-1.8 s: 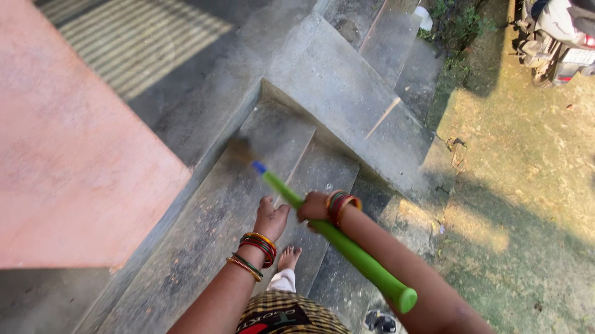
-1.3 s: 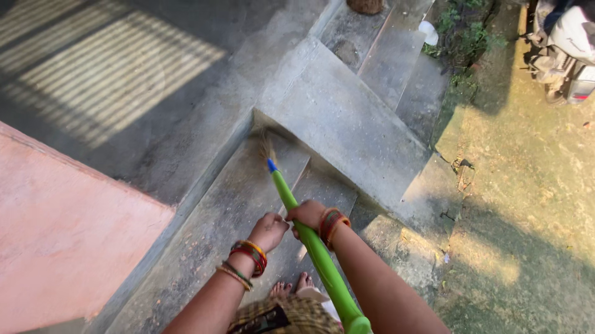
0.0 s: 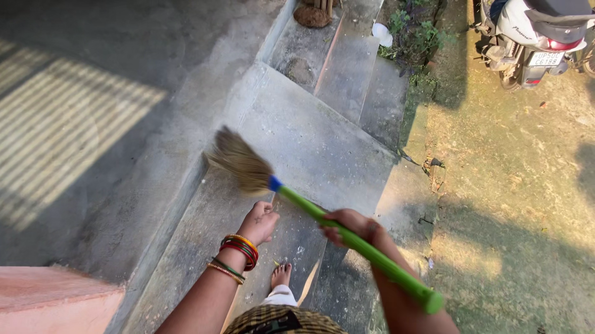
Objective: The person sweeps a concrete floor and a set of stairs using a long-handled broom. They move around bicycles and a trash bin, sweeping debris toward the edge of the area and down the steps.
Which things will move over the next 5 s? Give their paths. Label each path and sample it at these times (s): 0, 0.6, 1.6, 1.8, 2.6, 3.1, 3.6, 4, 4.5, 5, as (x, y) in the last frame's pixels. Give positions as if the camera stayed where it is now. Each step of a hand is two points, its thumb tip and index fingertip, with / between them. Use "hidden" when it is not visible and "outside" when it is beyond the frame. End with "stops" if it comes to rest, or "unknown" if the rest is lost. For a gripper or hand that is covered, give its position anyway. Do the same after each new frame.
grass broom with green handle: (314, 212) (349, 144) (383, 114) (341, 95) (366, 48) (384, 30) (365, 37) outside (400, 1) (400, 35)
left hand: (277, 214)/(272, 207) (306, 176)/(300, 172) (357, 134)/(344, 129) (350, 120)/(338, 115) (342, 75)/(333, 77) (355, 59)/(346, 64) (362, 39)/(352, 44) (369, 38)/(366, 41) (370, 26)/(368, 29) (388, 47)/(386, 49)
right hand: (325, 215)/(327, 224) (350, 156)/(356, 162) (384, 130)/(388, 129) (352, 110)/(361, 112) (373, 61)/(377, 61) (382, 40)/(387, 40) (376, 48)/(377, 49) (389, 13)/(392, 12) (400, 14)/(401, 18) (413, 47)/(414, 48)

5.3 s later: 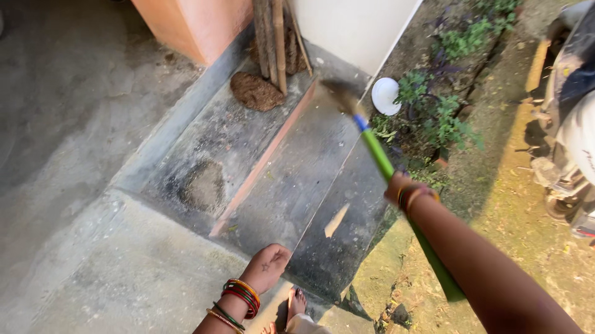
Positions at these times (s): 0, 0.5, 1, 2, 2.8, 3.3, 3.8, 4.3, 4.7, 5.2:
grass broom with green handle: (384, 164) (315, 210) (354, 192) (284, 297) (351, 324) outside outside outside outside outside
left hand: (286, 259)/(288, 258) (279, 278)/(281, 276) (266, 288)/(270, 285) (260, 328)/(251, 295) outside outside outside outside outside outside
right hand: (390, 198)/(396, 190) (344, 219)/(351, 220) (407, 208)/(402, 200) (310, 305)/(305, 289) (301, 322)/(301, 309) (294, 321)/(283, 331) outside outside outside (277, 331)/(276, 331)

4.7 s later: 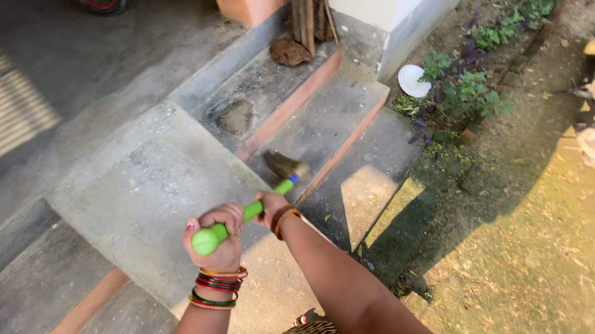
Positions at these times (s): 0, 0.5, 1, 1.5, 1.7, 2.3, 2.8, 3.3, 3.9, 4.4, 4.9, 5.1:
grass broom with green handle: (272, 197) (294, 143) (349, 113) (359, 123) (384, 126) (393, 173) (362, 207) (394, 233) (414, 263) (418, 302) (392, 230) (352, 264)
left hand: (187, 221)/(226, 233) (235, 185)/(268, 200) (308, 152)/(318, 151) (346, 159)/(342, 139) (342, 153)/(343, 142) (342, 183)/(345, 184) (330, 217)/(335, 218) (315, 259)/(323, 258) (321, 283)/(326, 280) (318, 278)/(324, 276) (333, 265)/(338, 263) (327, 252)/(332, 251)
right hand: (254, 192)/(257, 197) (271, 159)/(271, 164) (327, 131)/(331, 138) (340, 140)/(344, 147) (360, 140)/(365, 145) (388, 179)/(386, 182) (368, 221)/(367, 227) (385, 249)/(385, 257) (408, 279)/(409, 287) (420, 299)/(419, 308) (397, 256)/(401, 263) (362, 274)/(368, 276)

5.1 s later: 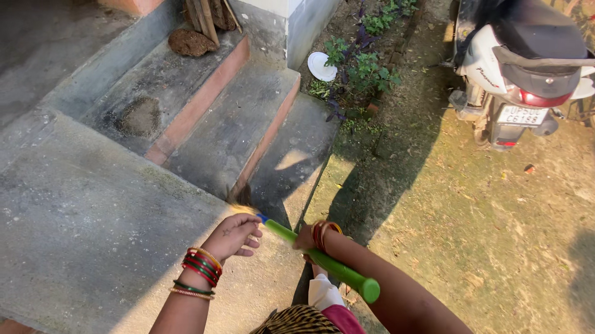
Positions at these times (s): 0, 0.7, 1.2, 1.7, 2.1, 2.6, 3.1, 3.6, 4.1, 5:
grass broom with green handle: (288, 236) (321, 127) (342, 110) (227, 172) (163, 271) outside outside outside outside outside
left hand: (253, 223)/(259, 223) (313, 166)/(316, 168) (297, 182)/(299, 184) (237, 208)/(236, 206) (147, 330)/(156, 315) outside outside outside outside outside
right hand: (298, 242)/(305, 243) (319, 145)/(321, 150) (330, 124)/(331, 128) (241, 196)/(245, 195) (188, 319)/(192, 305) outside outside outside outside outside

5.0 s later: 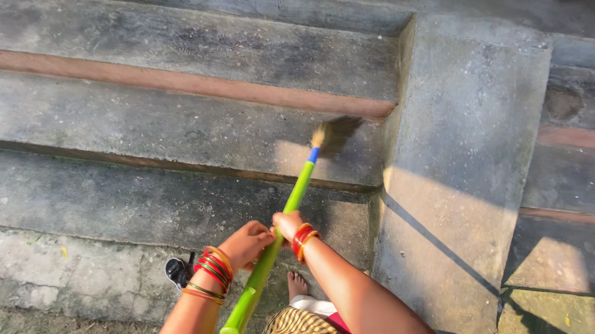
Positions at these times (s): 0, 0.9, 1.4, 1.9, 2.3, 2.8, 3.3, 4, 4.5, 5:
grass broom with green handle: (297, 197) (245, 224) (292, 192) (261, 185) (165, 184) (125, 202) (19, 160) outside outside outside
left hand: (275, 233)/(273, 237) (180, 211)/(189, 213) (187, 205)/(195, 208) (183, 218)/(191, 221) (135, 211)/(145, 214) (33, 223)/(47, 225) outside outside outside outside
right hand: (278, 219)/(278, 223) (240, 262)/(243, 264) (293, 232)/(299, 235) (258, 227)/(263, 218) (186, 221)/(197, 208) (121, 245)/(134, 239) (38, 197)/(44, 201) outside outside outside

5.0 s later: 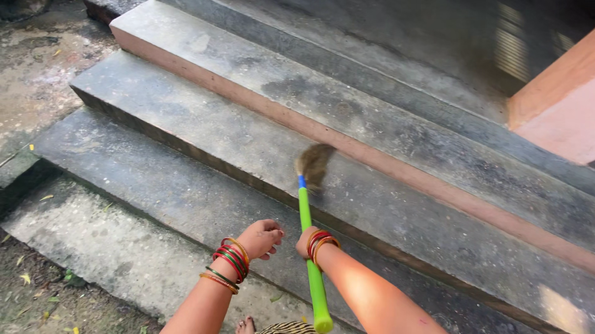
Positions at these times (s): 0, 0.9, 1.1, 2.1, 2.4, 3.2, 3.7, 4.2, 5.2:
grass broom with green handle: (306, 218) (187, 155) (168, 122) (32, 88) outside (187, 229) (99, 177) (129, 249) (273, 312)
left hand: (281, 232)/(283, 235) (154, 170)/(157, 176) (136, 157)/(139, 162) outside/(7, 136) outside (125, 161)/(132, 168) (131, 146)/(139, 151) (132, 171)/(137, 176) (249, 256)/(248, 259)
right hand: (305, 247)/(309, 244) (211, 182)/(213, 177) (180, 150)/(188, 146) (44, 110)/(52, 111) outside (175, 245)/(170, 253) (74, 197)/(75, 206) (104, 268)/(95, 281) (249, 322)/(248, 333)

